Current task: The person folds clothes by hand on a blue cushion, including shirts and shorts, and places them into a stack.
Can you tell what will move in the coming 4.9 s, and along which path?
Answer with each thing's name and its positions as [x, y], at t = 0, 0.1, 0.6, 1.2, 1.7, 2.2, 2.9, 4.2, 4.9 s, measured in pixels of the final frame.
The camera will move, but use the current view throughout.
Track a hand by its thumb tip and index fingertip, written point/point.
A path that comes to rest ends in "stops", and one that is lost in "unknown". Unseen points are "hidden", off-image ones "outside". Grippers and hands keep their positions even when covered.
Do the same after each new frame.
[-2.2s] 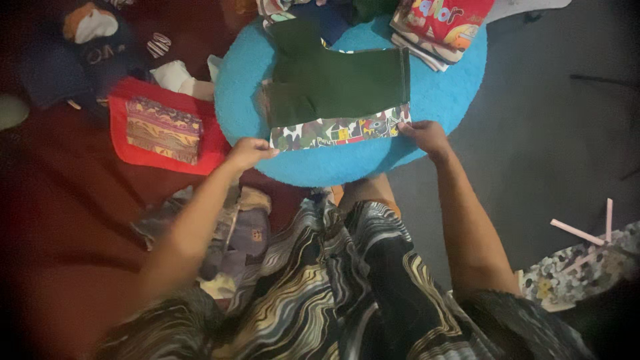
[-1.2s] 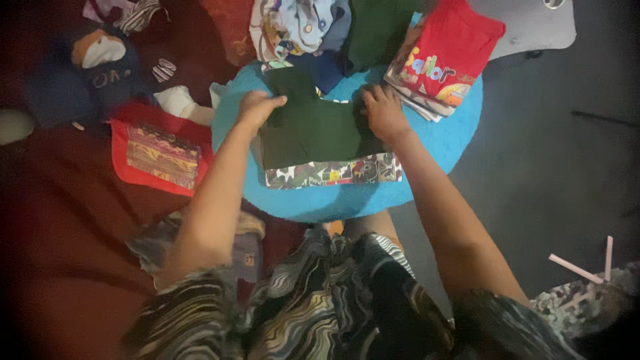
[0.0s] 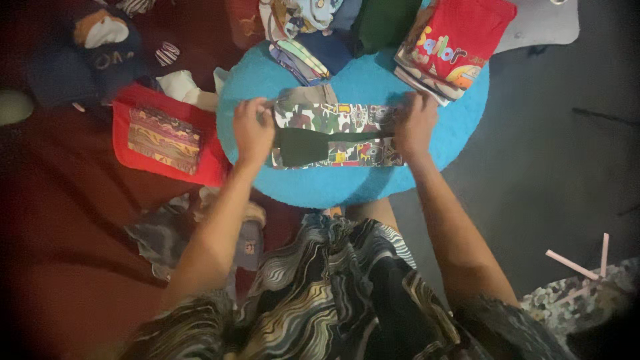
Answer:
green camouflage printed shirt: [335, 136] [332, 134] [344, 137] [344, 132] [343, 142] [346, 167] stops
dark green shorts: [386, 24] [386, 24] [386, 24] [386, 24] [386, 24] [386, 24] [341, 130] [322, 142] [353, 150]
left hand: [268, 111]/[266, 103] [283, 122]/[281, 104] [286, 167]/[278, 163] [280, 162]/[272, 160] [331, 138]/[326, 108] [361, 65]/[337, 58] [327, 143]/[326, 108] [286, 124]/[264, 96] [312, 140]/[298, 131]
right hand: [401, 111]/[410, 96] [378, 122]/[382, 102] [399, 158]/[404, 147] [411, 151]/[415, 148] [364, 136]/[369, 113] [368, 123]/[371, 108] [359, 88]/[356, 63] [384, 159]/[380, 134] [401, 138]/[413, 132]

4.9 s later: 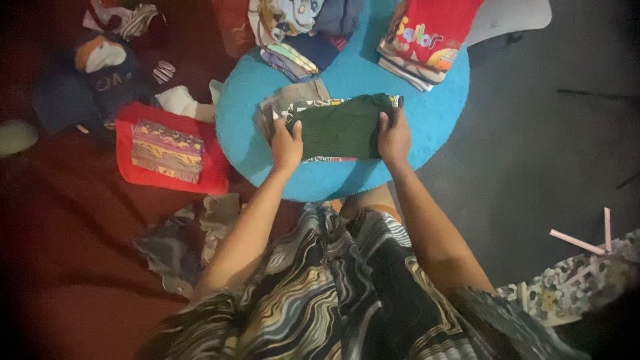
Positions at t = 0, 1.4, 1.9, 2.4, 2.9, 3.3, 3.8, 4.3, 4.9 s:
green camouflage printed shirt: [335, 159] [308, 132] [298, 136] [303, 118] [448, 22] [429, 13] [409, 12] [410, 47] [410, 47]
mint and white striped shirt: [290, 61] [290, 61] [290, 61] [290, 61] [290, 61] [290, 61] [269, 66] [339, 52] [341, 87]
navy shorts with red lettering: [316, 49] [316, 49] [316, 49] [316, 49] [316, 49] [316, 49] [314, 70] [307, 33] [303, 92]
left hand: [298, 123]/[285, 116] [292, 139]/[277, 125] [270, 125]/[273, 117] [273, 132]/[280, 133] [397, 36]/[395, 19] [390, 35]/[376, 23] [302, 92]/[294, 72] [318, 78]/[322, 77] [306, 112]/[297, 102]
right hand: [383, 114]/[394, 107] [330, 128]/[351, 115] [315, 126]/[334, 118] [290, 156]/[297, 136] [466, 41]/[500, 25] [425, 43]/[463, 20] [389, 60]/[405, 34] [343, 81]/[346, 65] [378, 87]/[361, 82]

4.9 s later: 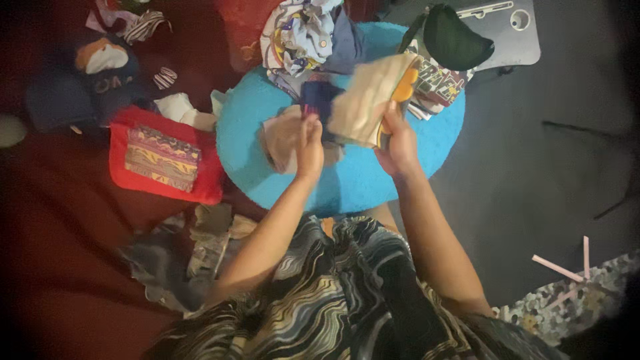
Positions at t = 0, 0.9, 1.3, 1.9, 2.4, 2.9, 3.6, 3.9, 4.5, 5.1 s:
mint and white striped shirt: [372, 100] [350, 119] [335, 130] [336, 131] [333, 85] [345, 115] [330, 118] [333, 122] [337, 129] [338, 138]
navy shorts with red lettering: [319, 102] [329, 105] [335, 106] stops
left hand: [318, 121]/[309, 111] [286, 120]/[306, 107] [286, 152]/[277, 142] [293, 144]/[283, 138] [267, 65]/[263, 59] [279, 184]/[303, 184] [279, 152]/[272, 141] [275, 161]/[276, 161] [281, 180]/[273, 178] [296, 99]/[277, 87]
right hand: [395, 103]/[377, 98] [400, 112]/[383, 106] [367, 145]/[363, 136] [387, 141]/[389, 130] [429, 70]/[430, 63] [418, 169]/[408, 157] [387, 154]/[384, 154] [394, 147]/[390, 151] [396, 161]/[407, 157] [383, 116]/[387, 108]

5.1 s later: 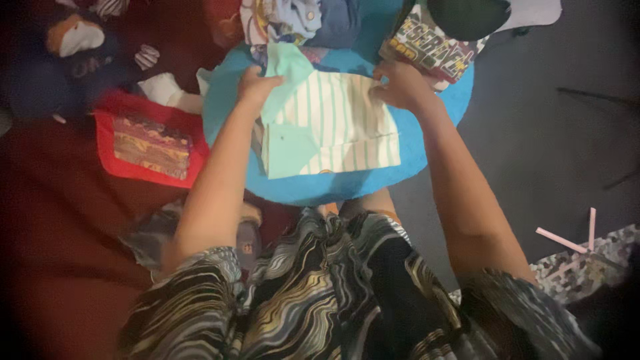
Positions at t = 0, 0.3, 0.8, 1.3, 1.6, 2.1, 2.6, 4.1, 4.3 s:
mint and white striped shirt: [328, 120] [319, 123] [319, 138] [321, 134] [322, 144] [320, 163] stops
slate blue Batman shorts: [339, 22] [339, 22] [339, 22] [339, 22] [339, 22] [336, 19] [356, 94] [313, 266] outside
left hand: [280, 79]/[260, 67] [261, 70]/[262, 59] [255, 125]/[243, 111] [246, 119]/[239, 109] [307, 94]/[309, 87] [324, 32]/[315, 20] [342, 152]/[340, 140] [236, 181]/[220, 155] [223, 235]/[191, 225]
right hand: [376, 93]/[380, 84] [389, 90]/[389, 80] [381, 110]/[377, 92] [377, 97]/[379, 90] [339, 133]/[344, 105] [379, 112]/[376, 105] [362, 88]/[353, 69] [409, 148]/[417, 128] [456, 258]/[453, 236]

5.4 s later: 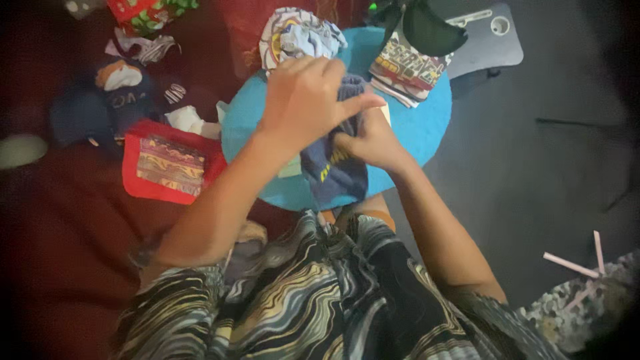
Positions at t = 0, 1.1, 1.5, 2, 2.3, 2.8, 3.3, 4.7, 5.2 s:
mint and white striped shirt: [291, 167] [291, 167] [291, 167] [291, 167] [291, 167] [291, 167] [291, 167] [292, 139] [284, 146]
slate blue Batman shorts: [338, 155] [328, 141] [328, 142] [327, 142] [326, 142] [324, 140] [335, 157] hidden hidden
left hand: [379, 102]/[334, 80] [291, 134]/[268, 126] [289, 136]/[269, 129] [291, 137]/[269, 129] [289, 139]/[272, 135] [285, 136]/[271, 132] [286, 154]/[277, 149] [283, 149]/[278, 154] [286, 156]/[275, 150]
right hand: [338, 138]/[343, 93] [377, 140]/[382, 143] [361, 151]/[369, 151] [376, 141]/[384, 136] [384, 124]/[384, 127] [353, 127]/[369, 104] [386, 133]/[388, 132] [286, 150]/[293, 126] [308, 149]/[314, 145]

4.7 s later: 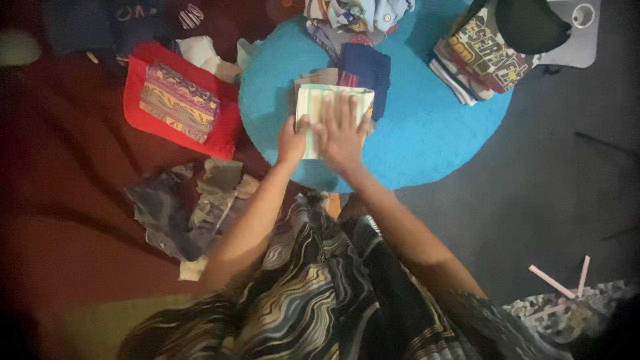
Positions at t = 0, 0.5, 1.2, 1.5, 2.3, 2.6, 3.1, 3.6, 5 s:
mint and white striped shirt: [332, 118] [322, 125] [408, 125] [410, 110] [394, 132] [393, 133] [418, 128] stops
purple and white Batman shirt: [322, 12] [322, 12] [322, 12] [322, 12] [322, 12] outside [370, 137] [347, 157] [456, 214]
left hand: [309, 116]/[300, 118] [316, 131]/[302, 119] [384, 120]/[390, 107] [397, 101]/[392, 95] outside [304, 8]/[300, 8] [283, 137]/[325, 116] [330, 116]/[313, 107] outside
right hand: [317, 123]/[330, 95] [343, 127]/[350, 123] [458, 126]/[437, 120] [448, 107]/[446, 107] [377, 133]/[383, 109] [373, 133]/[382, 108] [400, 115]/[408, 82] [403, 126]/[413, 116] [569, 187]/[572, 150]

